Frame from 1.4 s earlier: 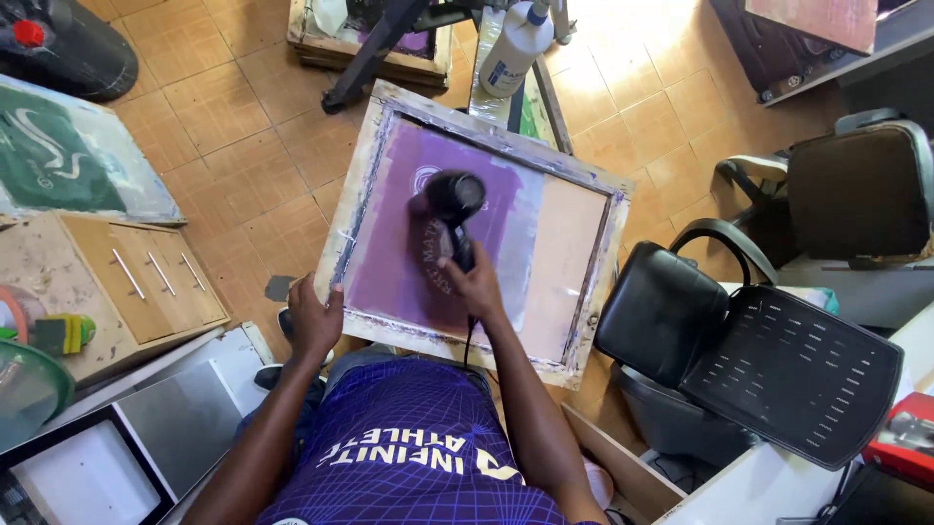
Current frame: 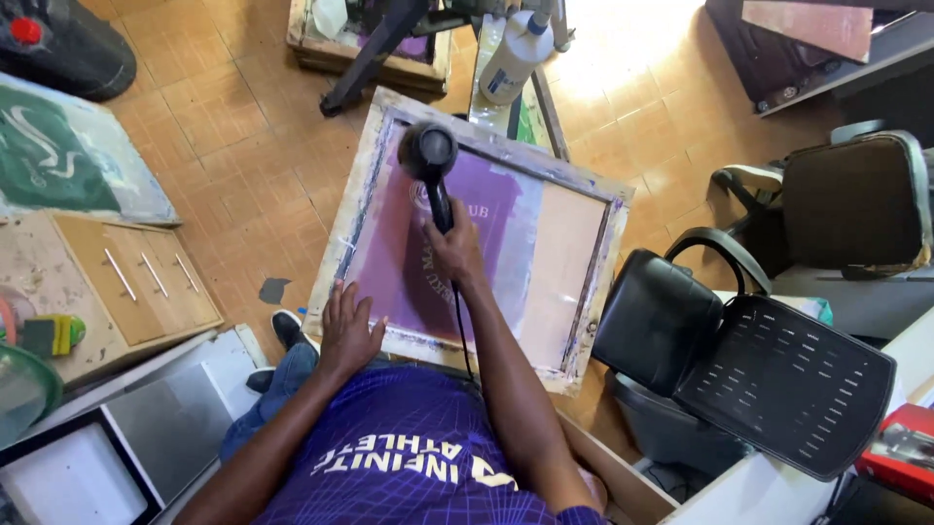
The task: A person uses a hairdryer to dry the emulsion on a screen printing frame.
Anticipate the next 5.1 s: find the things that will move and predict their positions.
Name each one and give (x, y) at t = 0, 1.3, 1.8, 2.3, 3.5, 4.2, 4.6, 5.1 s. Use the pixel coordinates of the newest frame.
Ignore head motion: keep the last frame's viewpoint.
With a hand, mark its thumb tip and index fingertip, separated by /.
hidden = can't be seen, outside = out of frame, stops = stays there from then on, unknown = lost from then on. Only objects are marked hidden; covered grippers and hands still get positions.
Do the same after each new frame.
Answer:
black hairdryer: (429, 157) (518, 298) (512, 270) (480, 202) (495, 301) (591, 341) (619, 320) (625, 242)
left hand: (385, 321)/(369, 300) (404, 306)/(385, 280) (401, 312)/(385, 290) (398, 327)/(383, 311) (409, 313)/(398, 297) (465, 325)/(470, 296) (486, 319)/(488, 283) (513, 283)/(513, 249)
right hand: (421, 222)/(438, 200) (495, 357)/(510, 342) (487, 329)/(502, 313) (463, 262)/(483, 248) (482, 366)/(490, 343) (557, 391)/(566, 393) (580, 365)/(590, 367) (590, 288)/(605, 282)

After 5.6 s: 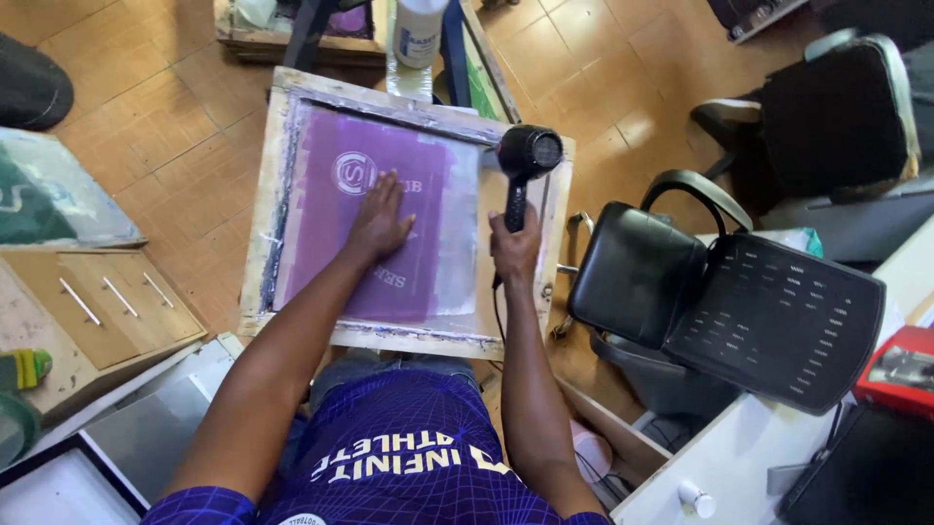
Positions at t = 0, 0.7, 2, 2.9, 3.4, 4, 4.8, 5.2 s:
black hairdryer: (527, 157) (376, 122) (403, 264) (553, 314) (546, 310) (537, 300) (555, 272) (569, 226)
left hand: (412, 220)/(402, 185) (343, 208)/(320, 182) (322, 297)/(326, 283) (415, 295)/(405, 251) (415, 298)/(405, 251) (462, 315)/(464, 275) (401, 281)/(386, 241) (385, 283)/(359, 248)
right hand: (494, 214)/(505, 208) (359, 189)/(379, 169) (403, 335)/(410, 314) (514, 365)/(522, 369) (509, 359)/(519, 365) (501, 350)/(511, 345) (520, 322)/(526, 324) (529, 271)/(538, 275)

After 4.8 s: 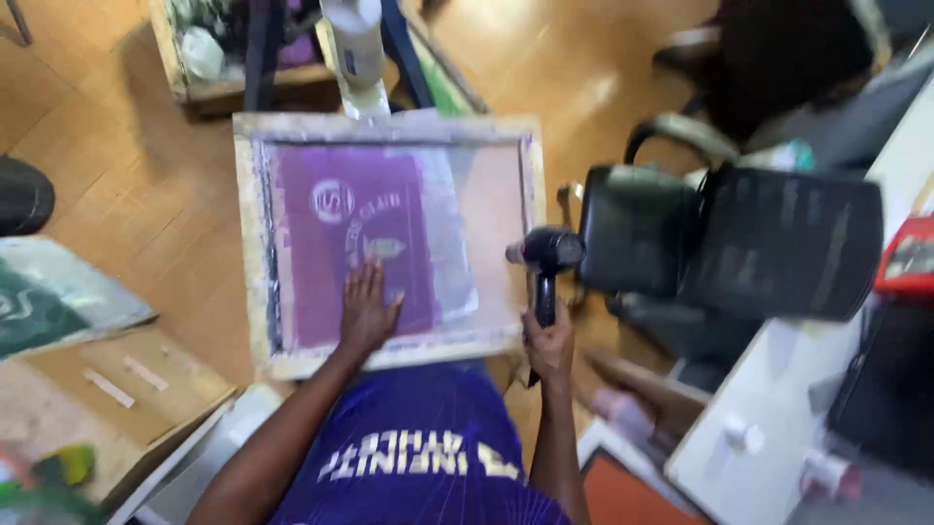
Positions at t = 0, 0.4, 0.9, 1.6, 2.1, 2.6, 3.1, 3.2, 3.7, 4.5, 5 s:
black hairdryer: (549, 254) (551, 206) (533, 153) (462, 140) (365, 133) (285, 137) (290, 230) (294, 254) (299, 326) (413, 332) (471, 333)
left hand: (404, 298)/(380, 264) (390, 304)/(356, 277) (348, 328)/(306, 311) (343, 343)/(307, 325) (349, 358)/(328, 349) (327, 361)/(325, 354) (269, 365)/(262, 352) (259, 363)/(257, 350) (239, 351)/(246, 341) (349, 353)/(352, 349) (386, 348)/(389, 344)
right hand: (527, 310)/(533, 311) (523, 259)/(533, 260) (510, 207)/(522, 200) (451, 203)/(463, 189) (360, 203)/(374, 189) (298, 207)/(308, 189) (302, 297)/(316, 290) (309, 321)/(321, 304) (326, 386)/(328, 357) (416, 399)/(423, 378) (456, 398)/(469, 390)

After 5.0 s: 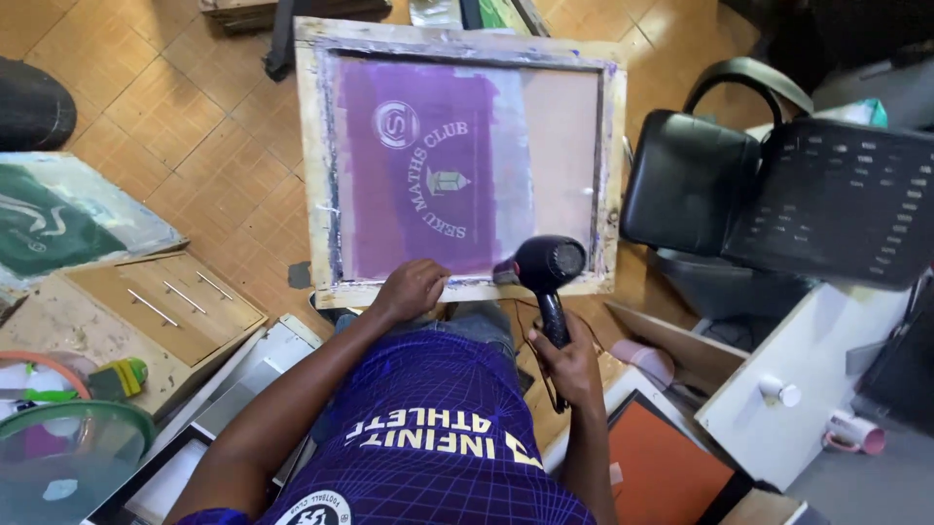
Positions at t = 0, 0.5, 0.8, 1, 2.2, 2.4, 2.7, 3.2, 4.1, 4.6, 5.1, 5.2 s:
black hairdryer: (547, 268) (586, 263) (645, 263) (654, 253) (660, 64) (646, 51) (578, 49) (519, 130) (584, 236) (496, 198) (436, 146) (424, 163)
left hand: (446, 281)/(448, 277) (488, 270)/(489, 263) (505, 279)/(499, 246) (502, 271)/(487, 233) (467, 273)/(443, 246) (466, 274)/(443, 247) (466, 275)/(442, 247) (466, 274)/(449, 243) (490, 281)/(494, 251) (425, 269)/(428, 261) (389, 263)/(384, 250) (397, 264)/(373, 240)
right hand: (529, 333)/(541, 325) (578, 328)/(584, 314) (626, 322)/(638, 323) (632, 312)/(641, 317) (629, 131)/(640, 124) (614, 122)/(627, 110) (559, 123)/(571, 108) (528, 199)/(533, 184) (586, 298)/(595, 273) (499, 266)/(507, 242) (435, 220)/(448, 210) (425, 238)/(436, 222)

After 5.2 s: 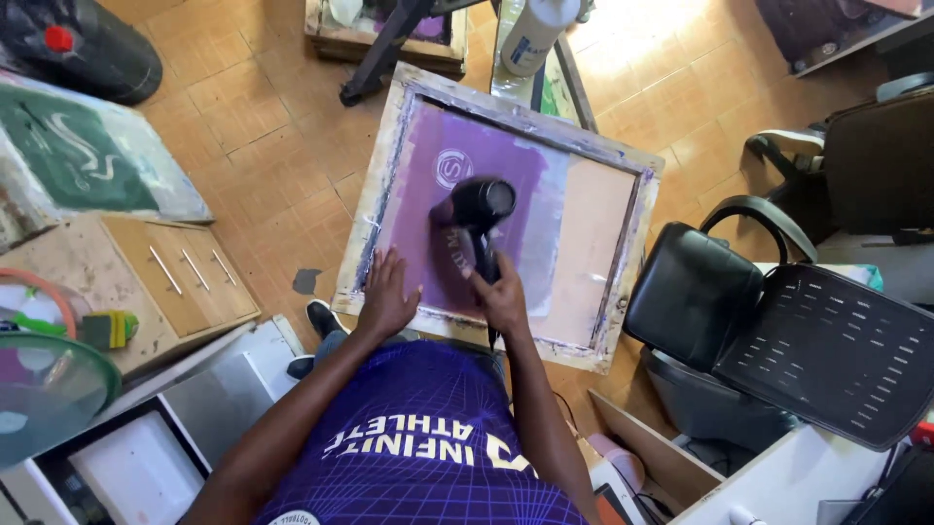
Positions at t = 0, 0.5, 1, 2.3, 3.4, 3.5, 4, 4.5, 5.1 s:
black hairdryer: (479, 207) (518, 292) (555, 243) (536, 188) (469, 136) (469, 147) (498, 135) (450, 136) (425, 254)
left hand: (421, 290)/(405, 263) (439, 262)/(427, 236) (463, 272)/(445, 228) (471, 320)/(477, 317) (418, 313)/(425, 309) (414, 313)/(421, 308) (393, 306)/(392, 293) (353, 279)/(346, 264) (354, 269)/(366, 269)
right hand: (461, 271)/(473, 260) (505, 352)/(516, 338) (532, 300)/(537, 291) (516, 244)/(523, 242) (457, 203)/(466, 193) (459, 214)/(470, 208) (473, 198)/(489, 192) (427, 198)/(442, 197) (424, 321)/(434, 303)

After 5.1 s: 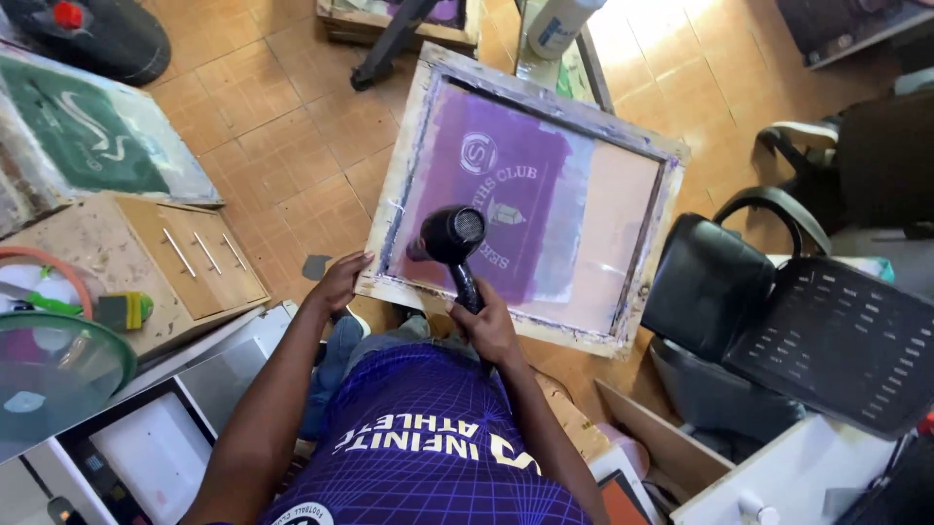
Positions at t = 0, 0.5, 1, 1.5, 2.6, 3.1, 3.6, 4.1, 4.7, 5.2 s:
black hairdryer: (451, 238) (517, 274) (581, 300) (574, 265) (565, 295) (654, 323) (674, 268) (712, 189) (646, 148) (578, 104)
left hand: (373, 253)/(384, 253) (378, 245)/(366, 230) (455, 261)/(442, 220) (457, 267)/(438, 226) (455, 318)/(447, 296) (458, 321)/(444, 300) (462, 311)/(446, 297) (461, 305)/(450, 293) (446, 307)/(436, 286) (448, 309)/(436, 286)
right hand: (449, 305)/(459, 287) (499, 338)/(512, 319) (549, 354)/(563, 343) (541, 315)/(549, 310) (536, 349)/(547, 341) (608, 362)/(616, 372) (639, 311)/(653, 309) (664, 229)/(679, 222) (609, 196)/(623, 188) (547, 164)/(559, 156)

